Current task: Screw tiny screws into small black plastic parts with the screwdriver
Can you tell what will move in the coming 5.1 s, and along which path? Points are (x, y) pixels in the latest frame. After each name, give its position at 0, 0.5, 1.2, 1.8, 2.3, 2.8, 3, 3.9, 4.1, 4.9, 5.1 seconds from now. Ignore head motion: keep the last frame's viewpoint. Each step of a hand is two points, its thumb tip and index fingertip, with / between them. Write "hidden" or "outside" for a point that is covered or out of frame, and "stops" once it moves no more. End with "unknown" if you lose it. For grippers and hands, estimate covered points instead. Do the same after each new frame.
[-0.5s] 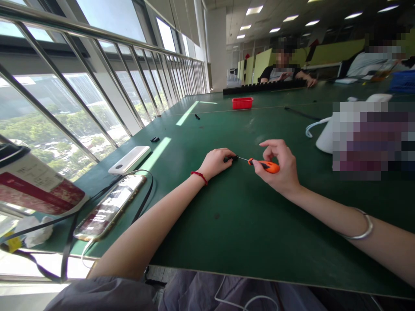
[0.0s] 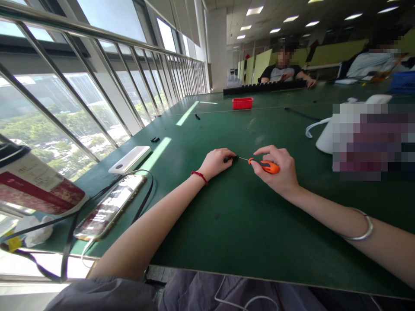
orange and black screwdriver: (263, 165) (263, 161) (263, 165) (264, 162) (263, 166) (263, 163) (263, 165) (263, 165) (263, 161) (262, 156) (263, 164)
right hand: (252, 162)/(257, 156) (254, 161)/(258, 153) (253, 161)/(256, 156) (254, 161)/(260, 148) (253, 161)/(256, 156) (254, 161)/(257, 155) (254, 161)/(258, 151) (253, 162)/(257, 153) (255, 161)/(258, 152) (256, 161)/(260, 147) (253, 161)/(256, 156)

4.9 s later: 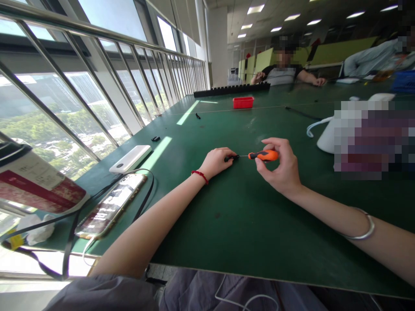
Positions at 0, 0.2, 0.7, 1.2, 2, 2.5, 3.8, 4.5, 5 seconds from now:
orange and black screwdriver: (263, 155) (264, 163) (262, 159) (264, 158) (264, 161) (264, 164) stops
right hand: (256, 160)/(261, 147) (254, 160)/(257, 155) (254, 160)/(257, 152) (256, 159)/(262, 143) (255, 161)/(260, 146) (252, 162)/(257, 154) (256, 163)/(253, 168) stops

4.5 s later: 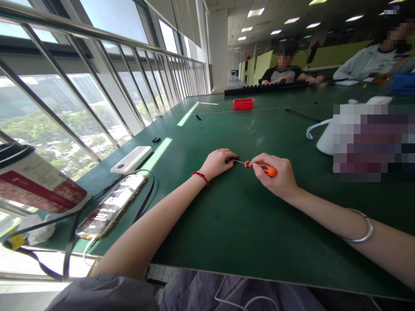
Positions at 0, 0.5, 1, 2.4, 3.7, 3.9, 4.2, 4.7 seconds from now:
orange and black screwdriver: (259, 168) (261, 167) (261, 167) (248, 132) stops
small black plastic part: (232, 159) (232, 159) (232, 159) (240, 160) stops
left hand: (232, 162)/(238, 160) (232, 162)/(238, 159) (232, 162)/(238, 160) (241, 164)/(242, 162) (244, 162)/(241, 164) (244, 161)/(241, 163) (243, 164)/(242, 163) (242, 164)/(242, 162)
right hand: (253, 165)/(251, 168) (256, 164)/(253, 168) (256, 164)/(254, 168) (244, 123)/(244, 122) (242, 124)/(247, 126) (245, 124)/(248, 125) stops

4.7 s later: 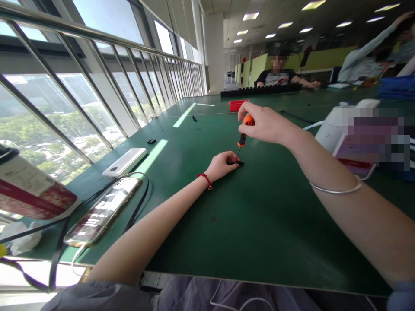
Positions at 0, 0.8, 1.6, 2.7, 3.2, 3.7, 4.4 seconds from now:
orange and black screwdriver: (244, 136) (243, 135) (243, 137) (245, 157) (245, 158) (246, 154) (253, 150)
right hand: (239, 129)/(241, 125) (238, 129)/(241, 128) (231, 132)/(240, 135) (242, 164)/(242, 162) (243, 164)/(242, 162) (243, 161)/(242, 160) (250, 153)/(247, 156)

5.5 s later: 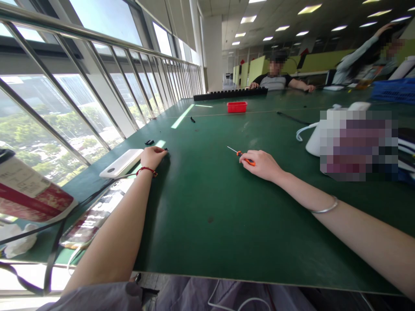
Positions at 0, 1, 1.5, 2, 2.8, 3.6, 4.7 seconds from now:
orange and black screwdriver: (244, 158) (244, 159) (244, 159) (245, 165) (249, 160) (247, 160) (256, 162)
small black plastic part: (164, 151) (165, 152) (165, 152) (181, 147) (236, 162) (236, 163) (221, 159)
left hand: (166, 153)/(165, 153) (165, 151)/(163, 151) (166, 153)/(164, 151) (185, 150)/(184, 149) (238, 166)/(241, 164) (241, 166)/(244, 165) (223, 160)/(226, 159)
right hand: (244, 162)/(240, 165) (243, 163)/(240, 165) (243, 163)/(240, 165) (242, 172)/(239, 166) (244, 164)/(243, 165) (244, 164)/(240, 165) (250, 160)/(249, 164)

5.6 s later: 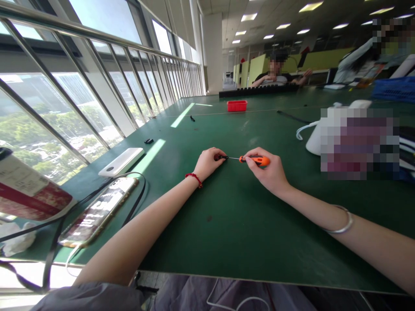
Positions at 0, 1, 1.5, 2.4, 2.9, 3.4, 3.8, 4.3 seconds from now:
right hand: (247, 159)/(246, 163) (248, 161)/(254, 146) (247, 160)/(253, 148) (246, 161)/(250, 154) (246, 159)/(249, 160) (246, 161)/(249, 157) (247, 160)/(250, 153) (248, 159)/(253, 148)

